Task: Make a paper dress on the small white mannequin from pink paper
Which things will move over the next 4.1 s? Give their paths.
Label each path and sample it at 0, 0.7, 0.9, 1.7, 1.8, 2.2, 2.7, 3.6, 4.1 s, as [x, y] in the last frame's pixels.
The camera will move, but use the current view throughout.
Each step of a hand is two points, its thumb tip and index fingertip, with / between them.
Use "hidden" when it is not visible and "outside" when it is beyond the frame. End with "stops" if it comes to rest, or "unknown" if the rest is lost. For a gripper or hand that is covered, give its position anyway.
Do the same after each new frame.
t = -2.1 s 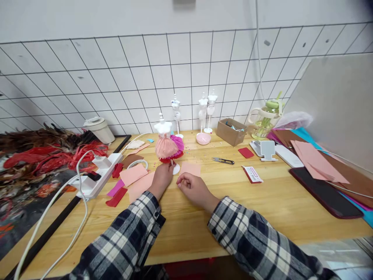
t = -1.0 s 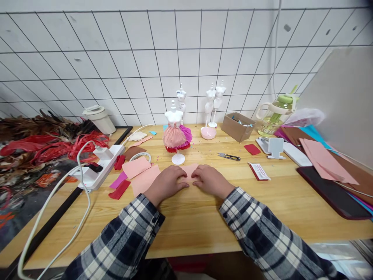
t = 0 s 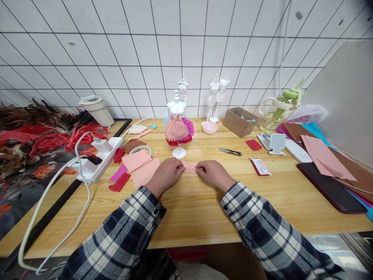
small pink paper piece: [189, 167] [194, 168] [191, 168] [190, 168] [193, 169] [195, 170] [193, 169] [189, 167] [179, 160]
left hand: [184, 168]/[182, 170] [187, 172]/[190, 175] [187, 171]/[189, 173] [185, 165]/[186, 164] [189, 168]/[189, 167] [190, 169]/[190, 171] [188, 167]/[190, 167] [183, 165]/[183, 164] [188, 160]/[191, 165]

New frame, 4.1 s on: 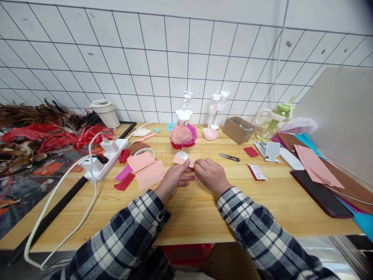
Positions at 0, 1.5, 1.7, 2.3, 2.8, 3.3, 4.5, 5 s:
black thread snips: [230, 157] [230, 157] [230, 157] [230, 157] [230, 157] [227, 156] [194, 168] [192, 167]
right hand: [196, 170]/[195, 172] [195, 168]/[194, 168] [194, 168]/[192, 168] [193, 166]/[192, 169] [195, 166]/[194, 169] [228, 155]/[226, 153] [195, 167]/[193, 176] [193, 167]/[192, 176]

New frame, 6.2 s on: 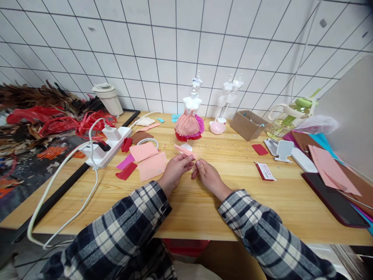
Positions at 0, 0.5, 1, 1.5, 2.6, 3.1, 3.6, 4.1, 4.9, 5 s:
right hand: [196, 162]/[195, 171] [198, 162]/[198, 173] [197, 163]/[199, 174] [197, 164]/[200, 174] [199, 163]/[197, 174] [197, 164]/[199, 175] [197, 165]/[202, 176] [198, 163]/[198, 173] stops

